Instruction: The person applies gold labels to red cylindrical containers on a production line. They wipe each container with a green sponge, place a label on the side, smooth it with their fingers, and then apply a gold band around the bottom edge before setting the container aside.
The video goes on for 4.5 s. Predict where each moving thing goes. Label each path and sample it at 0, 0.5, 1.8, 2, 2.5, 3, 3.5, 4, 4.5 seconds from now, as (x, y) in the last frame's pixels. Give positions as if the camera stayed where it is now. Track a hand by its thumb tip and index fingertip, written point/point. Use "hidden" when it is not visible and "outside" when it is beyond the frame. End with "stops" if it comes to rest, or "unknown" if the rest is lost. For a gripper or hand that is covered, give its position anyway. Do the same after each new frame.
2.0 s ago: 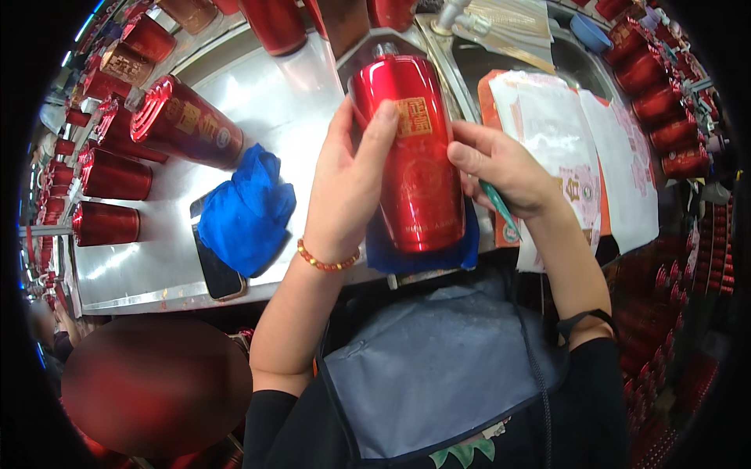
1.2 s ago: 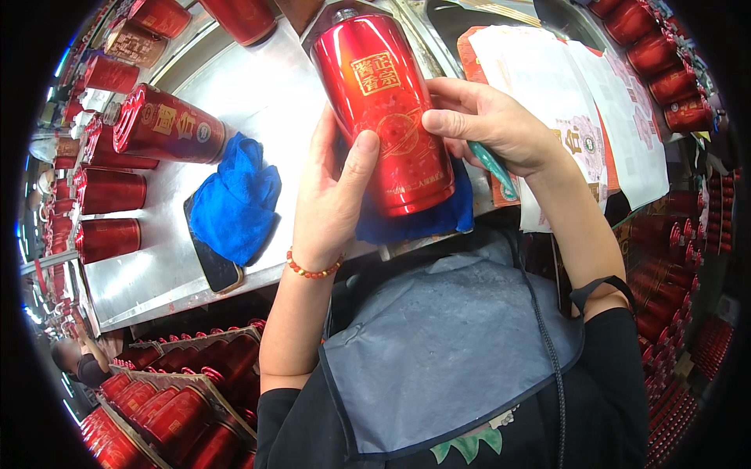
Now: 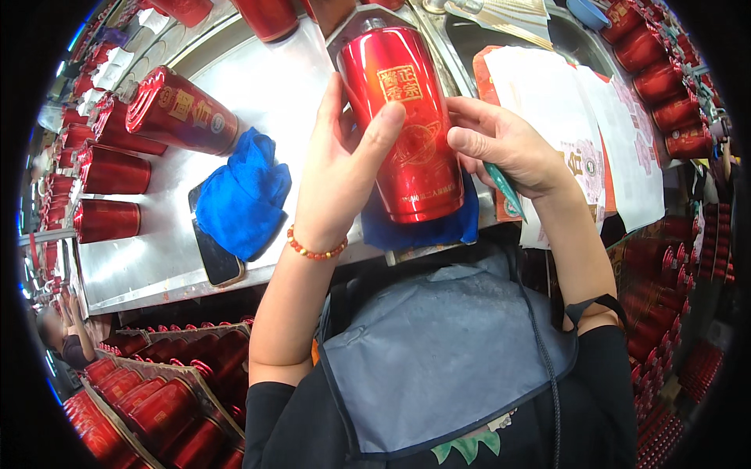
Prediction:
red bottle with gold lettering: (401, 121) (401, 121) (402, 123) (406, 124) (401, 122) (401, 122) (405, 120) (412, 117) (417, 119)
green scraper pad: (503, 188) (502, 196) (452, 113) (410, 15) (489, 77) (495, 86) (476, 163) (439, 251) (442, 248)
left hand: (400, 105)/(365, 72) (410, 136)/(364, 80) (436, 185)/(346, 98) (440, 185)/(350, 95) (436, 185)/(346, 98) (429, 232)/(334, 103) (430, 204)/(347, 99) (436, 199)/(348, 94) (438, 189)/(358, 95)
right hand: (443, 135)/(423, 109) (440, 150)/(423, 110) (459, 130)/(427, 86) (404, 26)/(394, 5) (479, 73)/(476, 52) (498, 95)/(490, 72) (494, 171)/(475, 150) (477, 254)/(439, 231) (468, 254)/(425, 234)

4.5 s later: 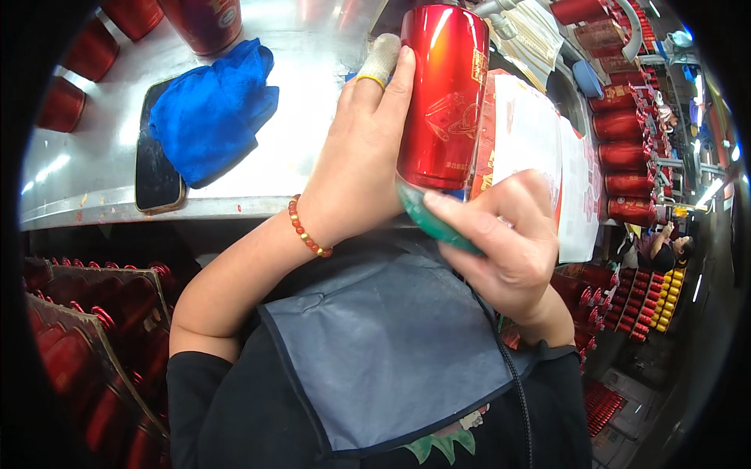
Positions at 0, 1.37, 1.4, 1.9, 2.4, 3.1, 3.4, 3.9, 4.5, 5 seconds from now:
red bottle with gold lettering: (442, 96) (432, 97) (430, 97) (430, 98) (426, 97) (368, 77) (369, 81) (367, 88) (372, 94) (429, 97)
green scraper pad: (437, 220) (536, 30) (512, 52) (433, 231) (524, 81) outside hidden hidden hidden (577, 86)
left hand: (426, 168)/(404, 49) (406, 185)/(392, 59) (406, 184)/(391, 58) (398, 184)/(388, 59) (391, 185)/(389, 64) (349, 149)/(351, 49) (352, 148)/(357, 45) (354, 155)/(351, 52) (371, 171)/(359, 53) (417, 198)/(453, 87)
right hand: (451, 234)/(435, 199) (504, 65)/(489, 41) (511, 63)/(494, 40) (467, 197)/(450, 196) (524, 92)/(521, 71) (421, 31)/(421, 16) (456, 0)/outside (429, 2)/outside (459, 29)/(472, 25) (585, 73)/(576, 74)

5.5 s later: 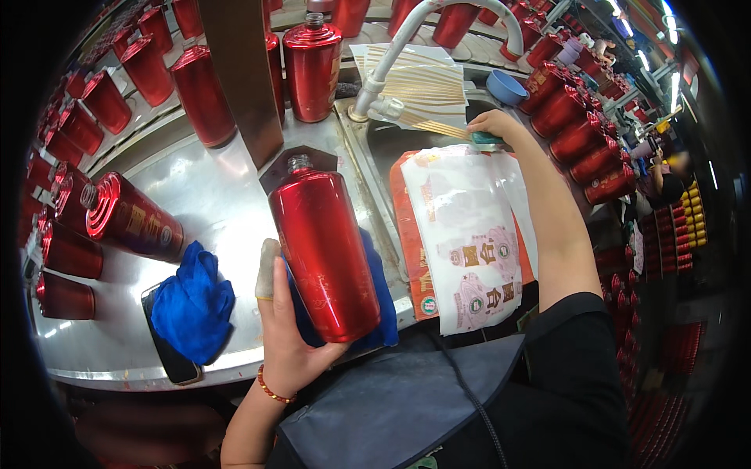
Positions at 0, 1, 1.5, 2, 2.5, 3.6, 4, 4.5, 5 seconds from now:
green scraper pad: (487, 141) (534, 391) (528, 300) (443, 384) (462, 357) (559, 240) (464, 372) (446, 341) (473, 353)
thin gold band strip: (444, 129) (429, 216) (408, 312) (389, 354) (383, 339) (343, 383) (357, 367) (364, 312) (385, 307)
left hand: (350, 332)/(278, 259) (449, 426)/(458, 299) (346, 352)/(350, 349) (377, 367)/(378, 355) (323, 371)/(348, 348) (374, 360)/(369, 378) (376, 354)/(389, 370) (284, 324)/(282, 315) (369, 311)/(310, 246)
right hand: (466, 130)/(469, 132) (469, 379)/(474, 364) (494, 270)/(490, 263) (398, 376)/(374, 342) (401, 332)/(395, 337) (564, 175)/(554, 166) (392, 358)/(383, 350) (392, 306)/(402, 306) (423, 315)/(424, 312)

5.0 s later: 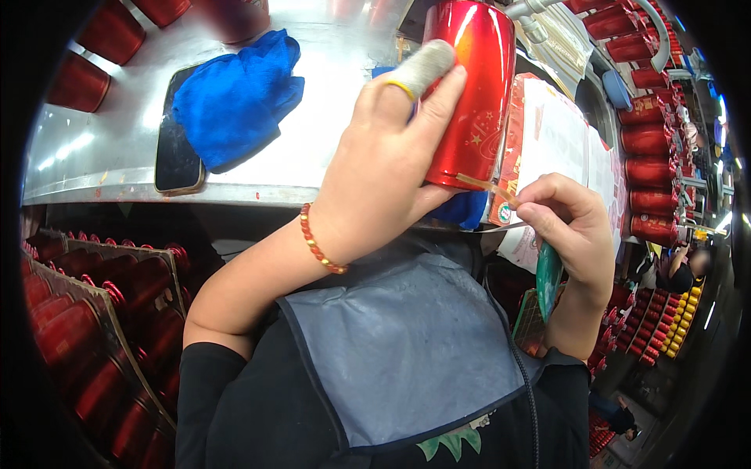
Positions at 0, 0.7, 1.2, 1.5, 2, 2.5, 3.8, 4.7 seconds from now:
green scraper pad: (548, 276) (532, 257) (524, 254) (521, 250) (516, 243) (520, 241) (519, 249) (521, 254)
thin gold band strip: (479, 184) (464, 184) (464, 182) (461, 183) (463, 182) (465, 181) (444, 179) (451, 182)
left hand: (455, 181)/(461, 66) (447, 180)/(402, 83) (446, 183)/(403, 89) (443, 183)/(401, 88) (453, 235)/(472, 184) (412, 224)/(434, 197) (432, 189)/(419, 84) (436, 176)/(446, 82)
right hand: (519, 210)/(516, 209) (502, 190)/(499, 197) (495, 184)/(491, 193) (489, 186)/(486, 195) (486, 182)/(481, 188) (490, 181)/(486, 191) (489, 186)/(488, 192) (495, 190)/(494, 193)

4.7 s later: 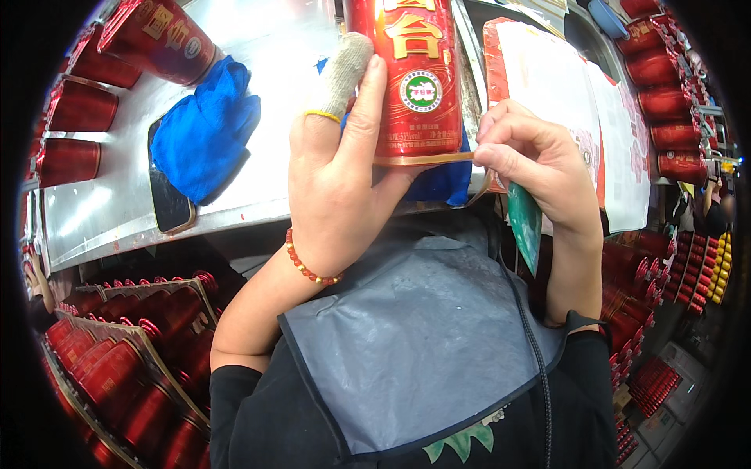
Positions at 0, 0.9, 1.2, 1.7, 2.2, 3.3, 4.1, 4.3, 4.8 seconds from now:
green scraper pad: (524, 225) (517, 225) (508, 218) (511, 222) (525, 230) (510, 218) (510, 217) (509, 220) (518, 220)
thin gold band strip: (427, 158) (430, 160) (437, 158) (425, 163) (418, 162) (426, 160) (423, 164) (445, 160) (426, 163)
left hand: (414, 155)/(379, 55) (382, 206)/(408, 185) (391, 203)/(425, 184) (420, 160)/(419, 73) (403, 157)/(375, 69) (411, 159)/(349, 70) (419, 203)/(454, 181) (405, 206)/(436, 183) (427, 160)/(419, 60)
right hand: (479, 156)/(480, 160) (467, 157)/(473, 162) (465, 150)/(465, 155) (466, 162)/(466, 162) (476, 161)/(480, 166) (462, 154)/(468, 161) (462, 158)/(471, 163) (459, 160)/(467, 165) (473, 156)/(474, 164)

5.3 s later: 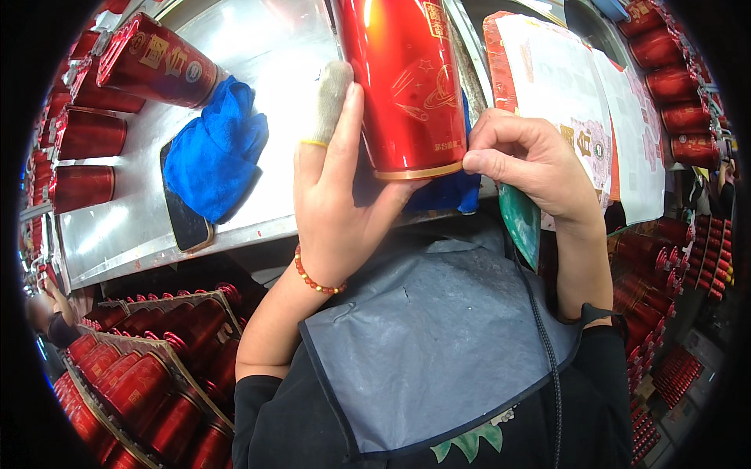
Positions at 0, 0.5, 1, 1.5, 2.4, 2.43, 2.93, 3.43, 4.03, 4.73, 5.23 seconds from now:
red bottle with gold lettering: (401, 82) (400, 83) (406, 86) (399, 84) (395, 86) (395, 86) (396, 82) (388, 80) stops
green scraper pad: (520, 223) (513, 227) (525, 230) (515, 228) (508, 227) (508, 228) (507, 226) (506, 222) (503, 223) stops
thin gold band strip: (419, 174) (416, 175) (428, 173) (434, 172) (429, 171) (430, 172) (429, 170) (406, 176) (407, 176) (417, 174) (416, 173)
left hand: (412, 171)/(364, 88) (427, 227)/(458, 211) (415, 168)/(382, 88) (407, 216)/(421, 194) (406, 169)/(336, 79) (406, 169)/(336, 79) (411, 168)/(335, 77) (378, 204)/(346, 145) (398, 184)/(384, 118) (414, 170)/(325, 70) (411, 171)/(321, 70)
right hand: (467, 163)/(475, 170) (457, 161)/(469, 164) (472, 163)/(478, 161) (461, 164)/(472, 166) (457, 166)/(447, 106) (457, 166)/(446, 106) (453, 165)/(445, 106) (449, 166)/(444, 106) (445, 167)/(442, 108) stops

